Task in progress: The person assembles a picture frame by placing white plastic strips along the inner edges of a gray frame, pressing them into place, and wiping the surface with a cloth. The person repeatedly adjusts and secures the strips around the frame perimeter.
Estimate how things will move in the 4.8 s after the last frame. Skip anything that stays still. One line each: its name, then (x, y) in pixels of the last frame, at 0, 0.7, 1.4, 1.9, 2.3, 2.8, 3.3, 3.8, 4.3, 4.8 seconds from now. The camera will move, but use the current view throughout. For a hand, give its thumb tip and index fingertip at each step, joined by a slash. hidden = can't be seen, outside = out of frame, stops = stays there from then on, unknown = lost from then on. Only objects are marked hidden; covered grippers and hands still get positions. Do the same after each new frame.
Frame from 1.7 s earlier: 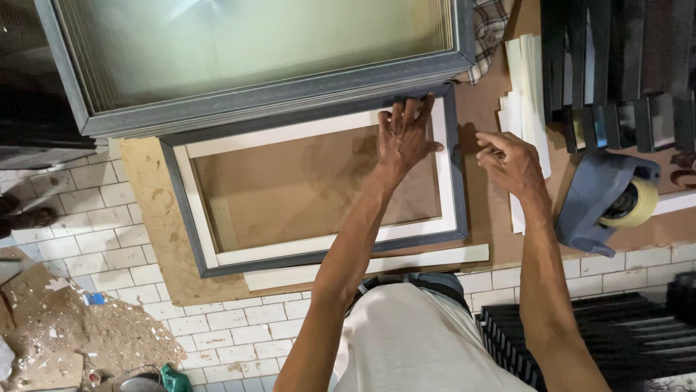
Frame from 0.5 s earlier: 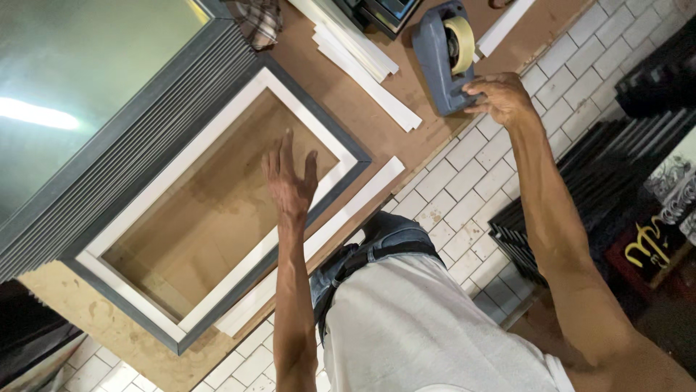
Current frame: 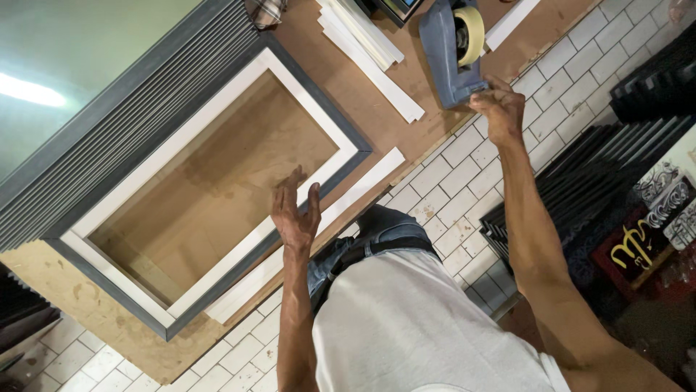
piece of clear tape: hidden (409, 144) (368, 135) (399, 150) (381, 153) (383, 151) hidden hidden hidden hidden
left hand: (313, 184)/(299, 167) (373, 170)/(367, 153) (359, 138)/(361, 134) (362, 140)/(370, 120) (362, 158)/(373, 130) (364, 156)/(380, 127) (367, 144)/(387, 136) (376, 145)/(371, 135) (375, 144)/(367, 131) (388, 135)/(370, 104)
right hand: (472, 96)/(471, 91) (435, 154)/(421, 144) (390, 152)/(379, 130) (410, 143)/(406, 138) (395, 165)/(388, 158) (399, 163)/(390, 157) (416, 185)/(410, 172) (434, 183)/(426, 174) (539, 76)/(534, 68) (520, 44)/(517, 42)

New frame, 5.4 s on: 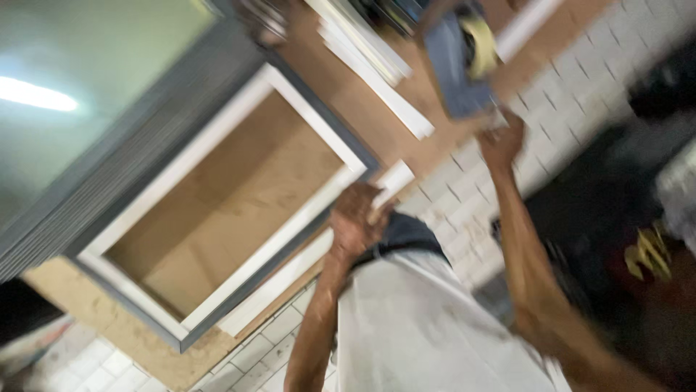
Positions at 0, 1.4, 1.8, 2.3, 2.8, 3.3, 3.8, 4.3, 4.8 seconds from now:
piece of clear tape: (496, 115) hidden (111, 269) (140, 225) hidden hidden hidden hidden hidden
left hand: (390, 204)/(380, 191) (137, 311)/(113, 314) (124, 278)/(108, 274) (129, 230)/(128, 223) (134, 231)/(124, 223) (132, 229)/(117, 219) (135, 242)/(122, 224) (131, 243)/(121, 218) (139, 239)/(112, 223)
right hand: (479, 122)/(502, 98) (185, 255)/(150, 234) (185, 253)/(136, 235) (175, 271)/(144, 242) (185, 270)/(150, 246) (186, 268)/(153, 244) (192, 261)/(154, 245) (189, 261)/(162, 243) (171, 266)/(149, 247)

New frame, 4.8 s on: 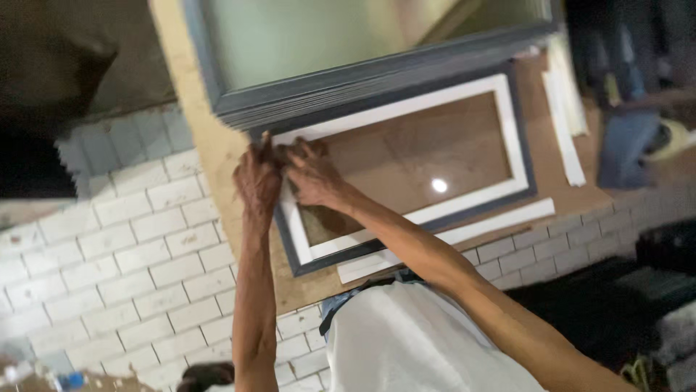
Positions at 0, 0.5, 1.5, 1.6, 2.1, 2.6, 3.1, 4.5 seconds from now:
piece of clear tape: hidden hidden hidden hidden hidden (627, 187) (596, 210) hidden
left hand: (275, 158)/(267, 132) (278, 242)/(274, 230) (446, 219)/(457, 206) (450, 219)/(460, 207) (449, 214)/(452, 204) (466, 198)/(472, 189) (449, 208)/(450, 195) (310, 274)/(307, 270)
right hand: (295, 196)/(287, 170) (578, 186)/(580, 177) (621, 177)/(618, 174) (623, 177)/(618, 174) (625, 178)/(622, 165) (615, 184)/(615, 180) (587, 205)/(596, 203) (327, 226)/(311, 232)

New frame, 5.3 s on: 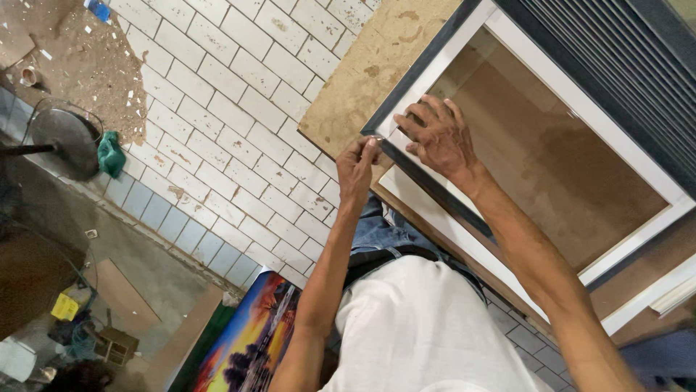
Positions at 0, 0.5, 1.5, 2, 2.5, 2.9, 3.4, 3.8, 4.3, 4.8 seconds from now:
gray picture frame with white strips: (544, 139) (544, 139) (544, 139) (544, 139) (544, 139) (544, 139) (525, 160) (526, 162) (516, 158) (527, 169)
gray picture frame with glass: (683, 22) (683, 22) (683, 22) (683, 22) (683, 22) (683, 22) (683, 22) (683, 22) (683, 22) outside
piece of clear tape: (380, 140) (388, 141) (391, 120) hidden hidden hidden hidden hidden hidden hidden
left hand: (374, 141)/(379, 138) (382, 139)/(385, 143) (388, 116)/(386, 91) (390, 115)/(386, 100) (390, 116)/(382, 99) (377, 110)/(370, 84) (379, 86)/(368, 77) (382, 94)/(372, 85) (376, 89)/(369, 81) outside
right hand: (409, 150)/(396, 118) (410, 144)/(400, 129) (390, 130)/(397, 127) (380, 133)/(400, 119) (379, 122)/(391, 114) (441, 168)/(467, 146) (576, 255)/(585, 262) (581, 256)/(596, 262) (578, 255)/(592, 262) outside

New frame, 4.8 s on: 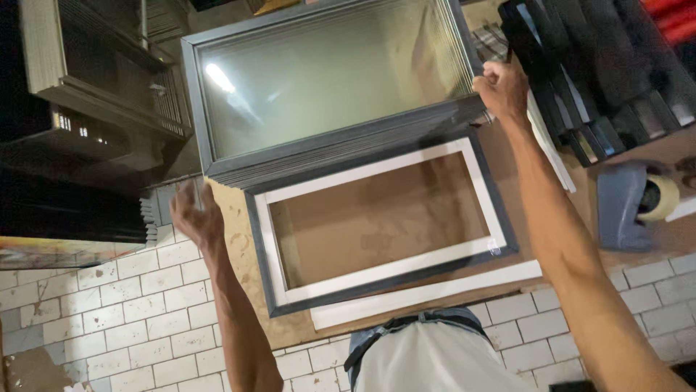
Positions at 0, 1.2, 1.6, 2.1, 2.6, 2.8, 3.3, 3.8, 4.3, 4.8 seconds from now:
gray picture frame with glass: (332, 82) (372, 216) (375, 215) (374, 217) (378, 213) stops
left hand: (204, 179)/(188, 174) (260, 272)/(251, 276) (282, 295)/(254, 288) (279, 318)/(264, 307) (284, 318)/(264, 305) (284, 318)/(266, 306) (294, 298)/(265, 279) (386, 277)/(378, 264) (409, 288)/(404, 275) (333, 268)/(326, 257)
right hand: (469, 72)/(481, 70) (491, 203)/(504, 192) (508, 246)/(511, 218) (509, 258)/(520, 243) (513, 257)/(523, 247) (512, 257)/(523, 246) (526, 261)/(535, 237) (552, 245)/(566, 230) (535, 252)/(540, 234) (506, 166)/(520, 136)

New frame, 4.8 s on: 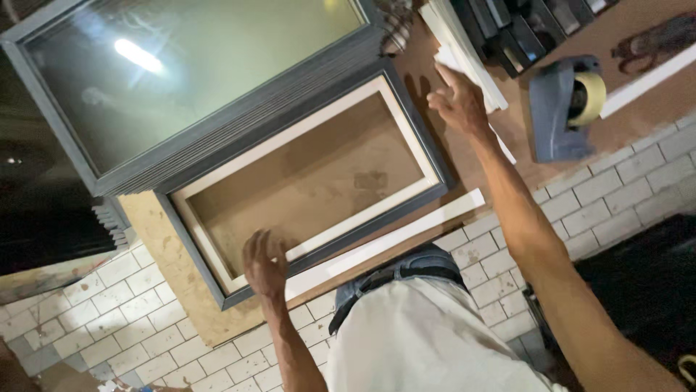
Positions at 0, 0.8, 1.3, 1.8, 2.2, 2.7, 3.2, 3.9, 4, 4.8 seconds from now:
plaid cloth: (396, 27) (406, 122) (238, 173) (251, 225) (409, 157) (374, 109) (391, 11) hidden hidden hidden
left hand: (278, 241)/(267, 232) (213, 256)/(203, 256) (210, 259)/(210, 252) (208, 261)/(204, 247) (218, 254)/(200, 250) (210, 261)/(194, 258) (203, 274)/(179, 271) (365, 263)/(362, 250) (366, 273)/(365, 254) (367, 263)/(363, 257)
right hand: (427, 93)/(435, 55) (380, 152)/(391, 105) (247, 216)/(216, 176) (252, 279)/(233, 251) (395, 189)/(395, 152) (381, 128)/(367, 109) outside (480, 215)/(473, 194) (480, 213)/(472, 197) (496, 213)/(494, 205)

